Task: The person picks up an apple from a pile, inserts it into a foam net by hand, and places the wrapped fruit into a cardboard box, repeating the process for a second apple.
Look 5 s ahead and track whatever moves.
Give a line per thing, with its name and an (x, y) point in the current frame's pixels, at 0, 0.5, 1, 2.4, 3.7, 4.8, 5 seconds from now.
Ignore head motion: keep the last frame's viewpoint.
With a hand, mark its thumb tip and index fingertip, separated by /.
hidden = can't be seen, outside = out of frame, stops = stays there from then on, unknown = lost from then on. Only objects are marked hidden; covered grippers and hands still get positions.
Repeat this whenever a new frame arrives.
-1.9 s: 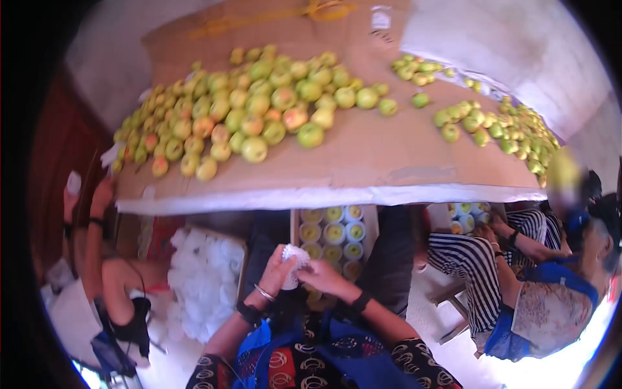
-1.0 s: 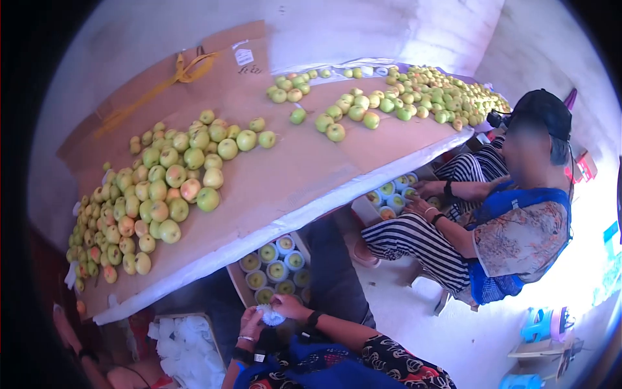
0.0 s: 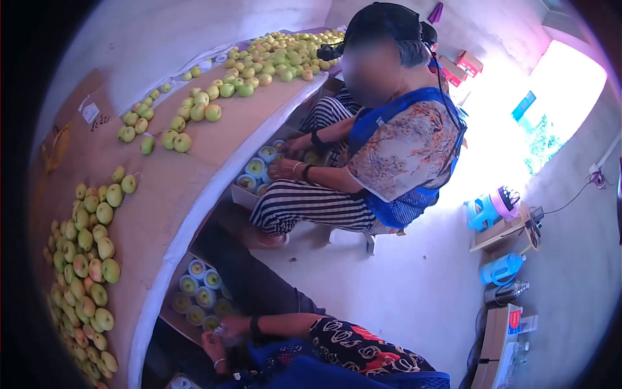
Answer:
white foam net sleeve: (220, 334) (217, 327) (218, 331) (215, 336) (196, 364) (189, 361) (169, 345)
left hand: (218, 337)/(213, 334) (206, 332)/(203, 334) (216, 341)/(212, 340) (191, 339)/(186, 335) (174, 348)/(173, 348) (159, 350)/(154, 347) (150, 353)/(139, 347)
right hand: (224, 338)/(225, 333) (218, 325)/(218, 321) (218, 323)/(222, 319) (216, 329)/(208, 328) (198, 373)/(192, 372) (206, 372)/(222, 372) (184, 360)/(196, 364)

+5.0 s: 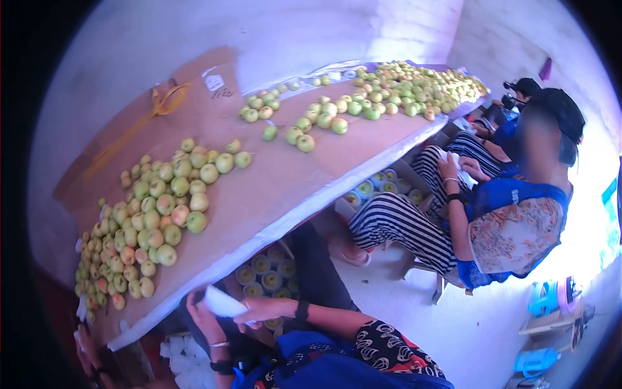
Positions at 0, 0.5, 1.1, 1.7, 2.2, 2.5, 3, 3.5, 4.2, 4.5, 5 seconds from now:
white foam net sleeve: (226, 304) (222, 313) (231, 311) (243, 318) (195, 295) (189, 287) (196, 284) (211, 286) (244, 316) (247, 318) (244, 298)
large yellow-green apple: (224, 162) (224, 162) (224, 162) (224, 162) (224, 162) (224, 162) (224, 164) (211, 190) (262, 304) (258, 307) (258, 298)
small green apple: (243, 159) (243, 159) (243, 159) (243, 159) (243, 159) (241, 158) hidden hidden (213, 187) stops
left hand: (202, 302)/(193, 293) (234, 310)/(230, 306) (248, 319)/(232, 304) (255, 325)/(242, 308) (206, 295)/(197, 282) (199, 289)/(194, 280) (204, 287)/(200, 279) (217, 294)/(211, 282) (253, 323)/(226, 294) (254, 323)/(227, 296) (245, 306)/(240, 296)
right hand: (236, 322)/(243, 329) (245, 331)/(242, 326) (246, 318)/(241, 308) (248, 336)/(243, 320) (232, 213)/(235, 196) (225, 161)/(239, 147) (219, 173)/(231, 155) (209, 202)/(218, 186) (269, 306)/(257, 296) (267, 302)/(252, 302) (260, 306)/(254, 287)

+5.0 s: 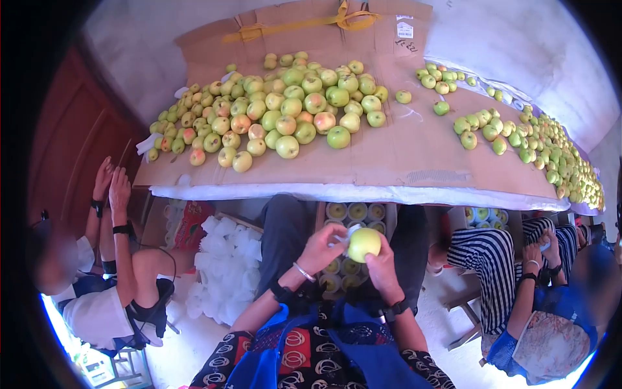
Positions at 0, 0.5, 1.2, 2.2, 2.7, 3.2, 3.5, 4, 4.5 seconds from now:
white foam net sleeve: (350, 236) (345, 238) (340, 245) (344, 233) (346, 226) (322, 194) (313, 203) (315, 210) (326, 223)
large yellow-green apple: (364, 245) (349, 252) (352, 247) (356, 242) (346, 236) (323, 209) (313, 216) (314, 217) (325, 225)
left hand: (346, 244)/(347, 231) (347, 261)/(343, 242) (336, 246)/(339, 239) (343, 248)/(343, 242) (340, 238)/(338, 225) (326, 222)/(307, 184) (315, 225)/(305, 197) (323, 225)/(303, 204) (325, 234)/(309, 210)
right hand: (362, 254)/(366, 233) (349, 264)/(355, 239) (349, 259)/(358, 235) (342, 253)/(367, 225) (343, 245)/(358, 221) (350, 212)/(350, 197) (338, 218)/(338, 210) (325, 233)/(323, 225) (343, 237)/(339, 227)

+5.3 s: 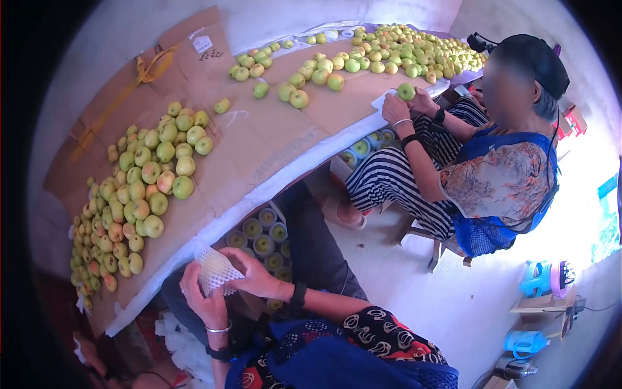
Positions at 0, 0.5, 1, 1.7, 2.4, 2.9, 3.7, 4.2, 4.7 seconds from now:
white foam net sleeve: (218, 271) (223, 265) (227, 264) (227, 284) (226, 281) (227, 280) (217, 284) (220, 280) (225, 281)
large yellow-green apple: (219, 270) (224, 264) (227, 264) (226, 284) (225, 281) (226, 280) (216, 284) (220, 280) (225, 281)
left hand: (215, 285)/(200, 267) (218, 282)/(216, 269) (233, 289)/(226, 277) (200, 272)/(207, 267) (196, 274)/(205, 260) (206, 274)/(211, 265) (191, 282)/(211, 264) (202, 278)/(213, 268) (206, 277)/(211, 271)
right hand: (227, 283)/(221, 252) (229, 279)/(226, 254) (236, 276)/(229, 251) (237, 290)/(220, 268) (234, 286)/(219, 267) (232, 278)/(231, 281) (227, 271)/(222, 252) (230, 297)/(229, 288) (228, 277)/(226, 271)

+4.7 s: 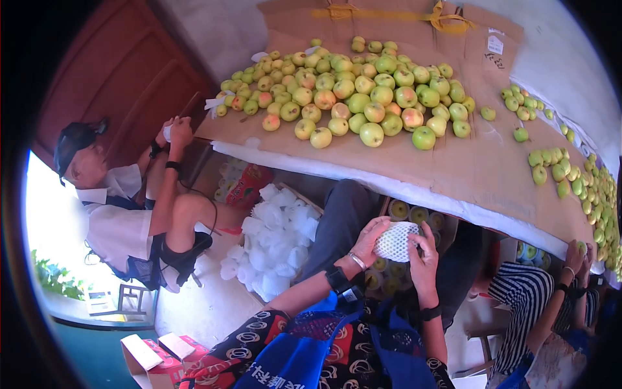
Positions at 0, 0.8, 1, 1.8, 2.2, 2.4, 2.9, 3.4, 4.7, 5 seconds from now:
white foam net sleeve: (398, 242) (397, 244) (395, 243) (392, 249) (390, 244) (387, 240) (385, 243) (385, 237) (380, 242) (412, 232)
large yellow-green apple: (398, 242) (398, 245) (398, 244) (396, 250) (392, 239) (389, 236) (388, 240) (387, 234) (380, 242) (412, 232)
left hand: (385, 221)/(391, 221) (386, 225)/(392, 226) (390, 232)/(394, 228) (390, 233)/(401, 228) (380, 222)/(404, 221) (374, 218)/(398, 220) (375, 223)/(392, 227) (370, 218)/(392, 216) (381, 244)/(386, 228) (413, 236)/(414, 218)
right hand: (409, 245)/(410, 238) (394, 255)/(411, 225) (390, 253)/(408, 224) (398, 255)/(407, 232) (414, 243)/(409, 239) (412, 245)/(410, 238) (395, 258)/(402, 247) (400, 260)/(421, 236) (390, 251)/(391, 239) (419, 235)/(417, 227)

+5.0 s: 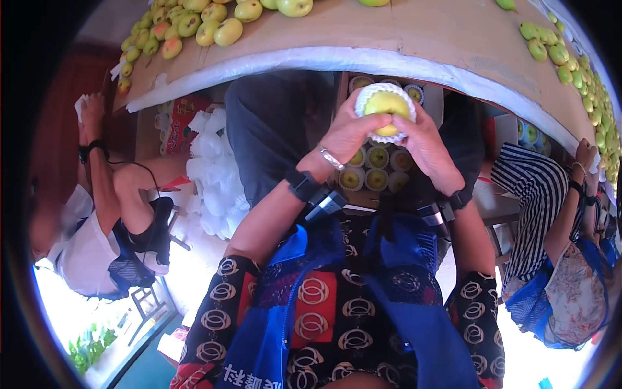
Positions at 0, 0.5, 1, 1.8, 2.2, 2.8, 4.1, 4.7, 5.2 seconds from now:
white foam net sleeve: (385, 112) (373, 106) (378, 100) (379, 116) (390, 144) (388, 139) (383, 138) stops
large yellow-green apple: (386, 112) (373, 106) (379, 100) (379, 116) (390, 144) (388, 139) (383, 138) stops
left hand: (387, 117)/(383, 91) (378, 107)/(374, 90) (376, 104)/(369, 85) (379, 108)/(364, 95) (342, 93)/(329, 86) (351, 93)/(347, 84) (359, 99)/(359, 89) (311, 74)/(307, 62) (264, 71)/(267, 62)
right hand: (396, 115)/(391, 103) (387, 106)/(376, 104) (392, 100)/(378, 94) (388, 114)/(380, 107) (389, 142)/(395, 146) (389, 140)/(388, 138) (383, 137)/(385, 136) (564, 167)/(535, 162) unknown

